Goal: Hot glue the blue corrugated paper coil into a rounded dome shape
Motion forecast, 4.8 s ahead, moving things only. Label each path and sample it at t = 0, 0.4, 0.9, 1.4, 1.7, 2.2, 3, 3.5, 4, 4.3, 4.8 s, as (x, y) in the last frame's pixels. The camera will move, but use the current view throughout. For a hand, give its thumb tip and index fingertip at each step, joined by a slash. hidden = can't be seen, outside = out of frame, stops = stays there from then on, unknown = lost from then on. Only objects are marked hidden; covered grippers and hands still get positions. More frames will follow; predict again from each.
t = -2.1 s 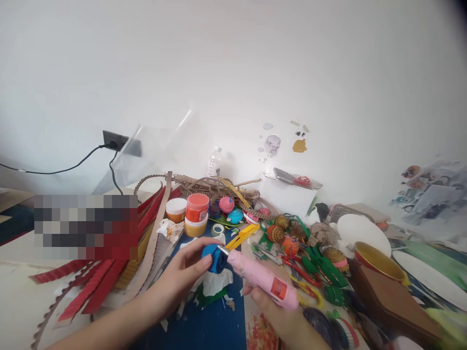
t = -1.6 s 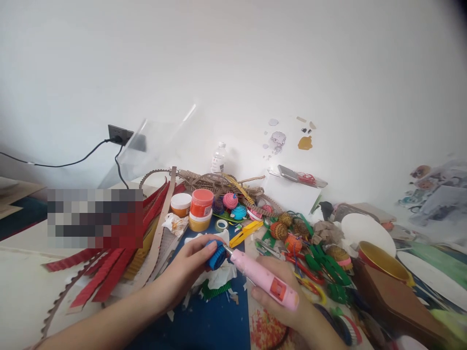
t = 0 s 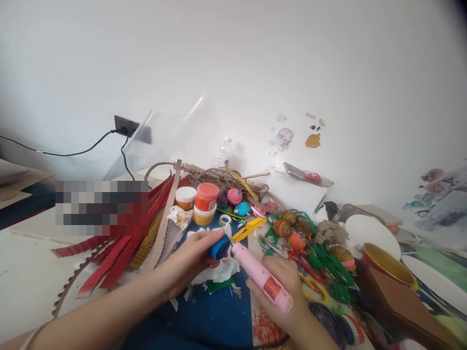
blue corrugated paper coil: (220, 247) (225, 247) (235, 252) (240, 261) (240, 263) (238, 260) (235, 254) (231, 267) (233, 266) (225, 247) (218, 235)
pink hot glue gun: (261, 276) (263, 259) (269, 249) (273, 264) (275, 270) (271, 265) (265, 261) (266, 264) (266, 262) (268, 265) (262, 270)
left hand: (227, 230)/(227, 243) (235, 251)/(230, 228) (239, 266)/(239, 242) (235, 256)/(239, 237) (234, 258)/(237, 237) (234, 263)/(239, 247) (239, 267)/(239, 245) (232, 277)/(242, 255) (233, 276)/(242, 256) (221, 255)/(232, 239) (218, 243)/(223, 229)
right hand: (248, 277)/(262, 288) (253, 263)/(260, 276) (249, 262)/(251, 249) (249, 273)/(254, 248) (250, 276)/(256, 247) (249, 269)/(254, 252) (248, 268)/(251, 252) (249, 269)/(251, 248) (252, 266)/(250, 252) (259, 271)/(255, 277) (255, 274)/(254, 283)

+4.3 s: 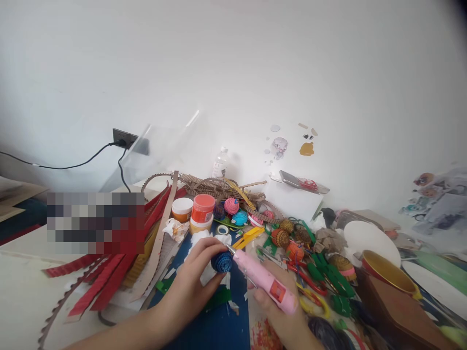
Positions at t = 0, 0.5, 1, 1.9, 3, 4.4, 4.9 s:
blue corrugated paper coil: (222, 262) (214, 249) (216, 250) (216, 251) (216, 239) (217, 254) (216, 255)
pink hot glue gun: (264, 280) (258, 286) (256, 286) (257, 280) (259, 278) (254, 304) (255, 302)
left hand: (218, 271)/(228, 253) (215, 257)/(220, 242) (214, 257)/(221, 243) (220, 258)/(222, 243) (214, 239)/(217, 226) (215, 244)/(221, 243) (216, 245)/(222, 242)
right hand: (255, 287)/(252, 293) (250, 291)/(250, 300) (244, 289)/(254, 300) (247, 283)/(259, 296) (249, 278)/(259, 287) (242, 308)/(250, 305) (246, 301)/(254, 306)

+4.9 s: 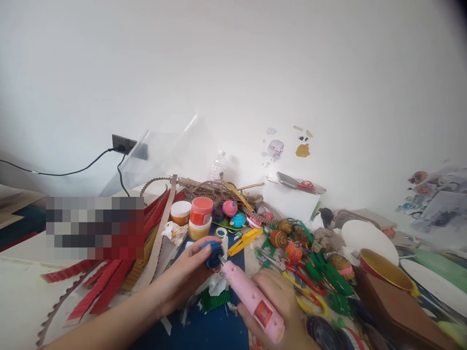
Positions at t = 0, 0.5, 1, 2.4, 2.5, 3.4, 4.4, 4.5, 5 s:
blue corrugated paper coil: (214, 255) (219, 256) (228, 286) (225, 299) (225, 301) (228, 293) (232, 284) stops
pink hot glue gun: (252, 299) (269, 286) (257, 294) (253, 291) (254, 294) (258, 284) (262, 277) stops
left hand: (213, 245)/(219, 242) (220, 253)/(224, 243) (235, 283)/(239, 270) (238, 273)/(241, 292) (239, 274)/(239, 293) (238, 273)/(237, 285) (235, 276)/(231, 274) stops
right hand: (243, 299)/(251, 304) (254, 278)/(258, 276) (243, 293)/(242, 283) (241, 292)/(238, 276) (240, 292)/(238, 280) (246, 284)/(245, 271) (247, 280)/(247, 275) (246, 281)/(246, 273) (244, 283)/(246, 277)

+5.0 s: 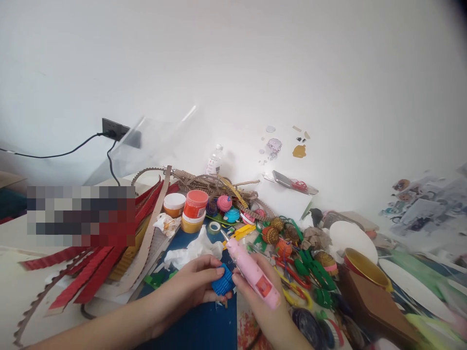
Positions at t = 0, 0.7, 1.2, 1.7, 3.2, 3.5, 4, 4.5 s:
blue corrugated paper coil: (223, 279) (223, 278) (222, 281) (220, 284) (224, 269) (221, 272) stops
pink hot glue gun: (252, 271) (252, 267) (252, 265) (251, 266) (250, 262) (247, 271) (244, 272) (260, 259)
left hand: (228, 268)/(222, 268) (228, 266)/(223, 271) (229, 270)/(220, 270) (228, 272)/(223, 271) (228, 285)/(229, 255) (230, 273)/(229, 267) (232, 273)/(236, 266) (229, 293)/(230, 264)
right hand: (236, 277)/(238, 271) (237, 274)/(239, 271) (234, 276)/(237, 273) (232, 280)/(237, 277) (234, 277)/(237, 259) (232, 283)/(235, 259) (230, 284)/(233, 264) (242, 267)/(242, 261)

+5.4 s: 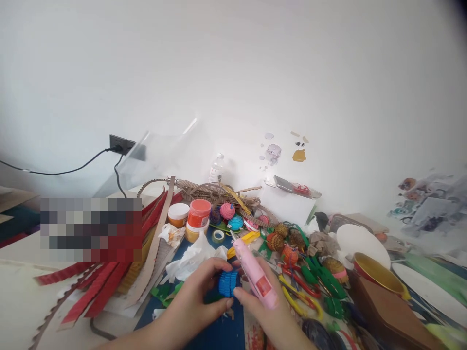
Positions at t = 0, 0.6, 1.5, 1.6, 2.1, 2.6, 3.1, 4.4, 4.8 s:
pink hot glue gun: (255, 272) (255, 275) (253, 283) (256, 280) (257, 272) (249, 288) (254, 283) (262, 266) (254, 275)
left hand: (232, 301)/(232, 274) (235, 290)/(237, 270) (232, 293)/(232, 263) (230, 294)/(230, 264) (235, 298)/(237, 265) (237, 305)/(237, 280) (236, 306)/(235, 276) (229, 283)/(224, 302) (222, 286)/(218, 301)
right hand: (237, 289)/(240, 262) (239, 288)/(241, 263) (240, 289)/(239, 262) (240, 288)/(240, 261) (241, 286)/(243, 267) (233, 299)/(237, 273) (238, 293)/(240, 271) (245, 280)/(239, 266) (238, 287)/(239, 270)

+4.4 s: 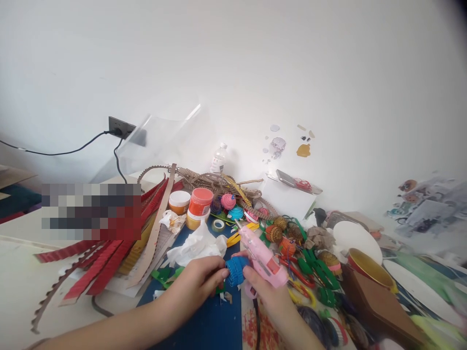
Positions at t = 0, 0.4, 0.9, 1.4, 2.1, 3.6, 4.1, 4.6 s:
pink hot glue gun: (263, 256) (254, 264) (251, 268) (261, 258) (261, 260) (263, 255) (261, 259) (260, 259)
left hand: (229, 270)/(224, 287) (222, 272)/(218, 286) (220, 273)/(218, 283) (231, 279)/(227, 275) (234, 271)/(224, 269) (222, 268)/(223, 277) (220, 266)/(219, 277) (218, 265)/(218, 275)
right hand: (245, 268)/(240, 255) (238, 274)/(239, 258) (237, 278)/(239, 262) (243, 266)/(243, 251) (243, 267)/(245, 249) (246, 266)/(242, 254) (242, 268)/(238, 257) (241, 268)/(238, 257)

